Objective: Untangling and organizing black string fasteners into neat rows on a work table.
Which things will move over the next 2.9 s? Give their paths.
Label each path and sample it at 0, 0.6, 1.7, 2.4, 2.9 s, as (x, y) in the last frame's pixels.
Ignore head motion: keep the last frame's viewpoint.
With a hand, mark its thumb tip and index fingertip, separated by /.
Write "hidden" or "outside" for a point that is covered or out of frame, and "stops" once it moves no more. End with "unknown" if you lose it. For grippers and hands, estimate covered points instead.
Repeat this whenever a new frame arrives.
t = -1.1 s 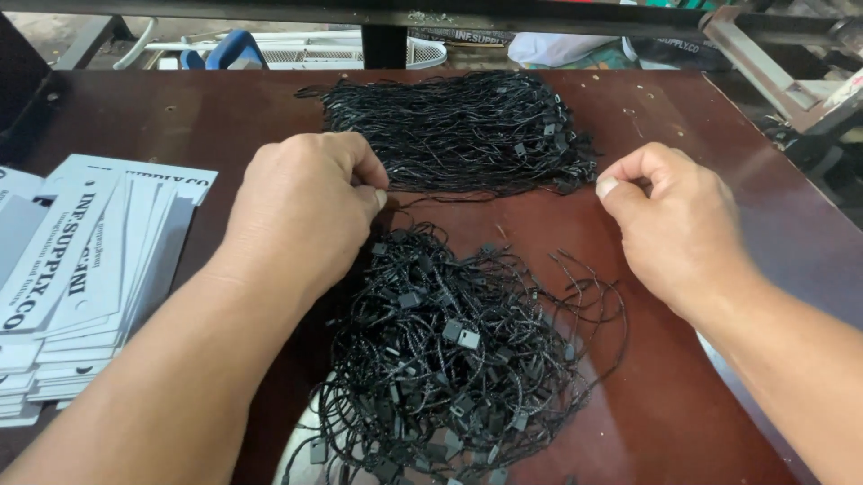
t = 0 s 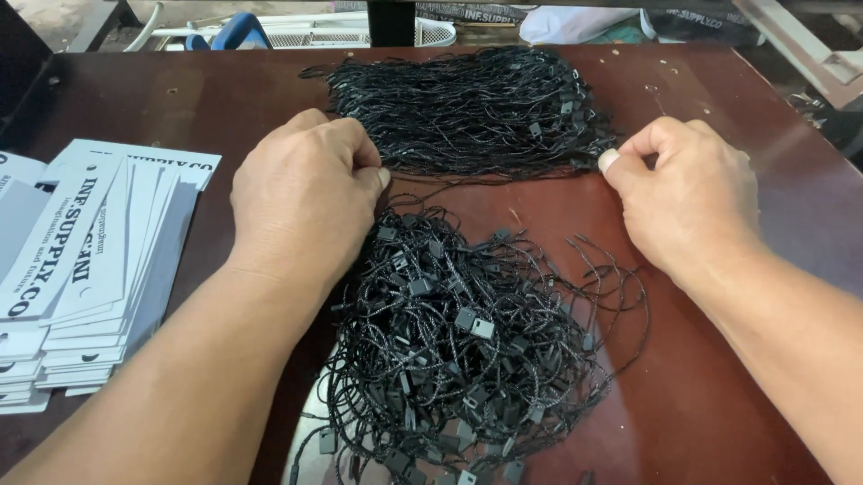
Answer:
black string fastener: (481, 327) (481, 327) (484, 335) (492, 216) (470, 208)
left hand: (377, 171)/(370, 182) (356, 165)/(394, 155) (386, 213)/(429, 227) (399, 210)/(428, 227) (372, 202)/(415, 216)
right hand: (615, 155)/(619, 176) (555, 228)/(538, 227) (507, 336)/(491, 310) (579, 214)/(558, 213) (549, 204)/(524, 193)

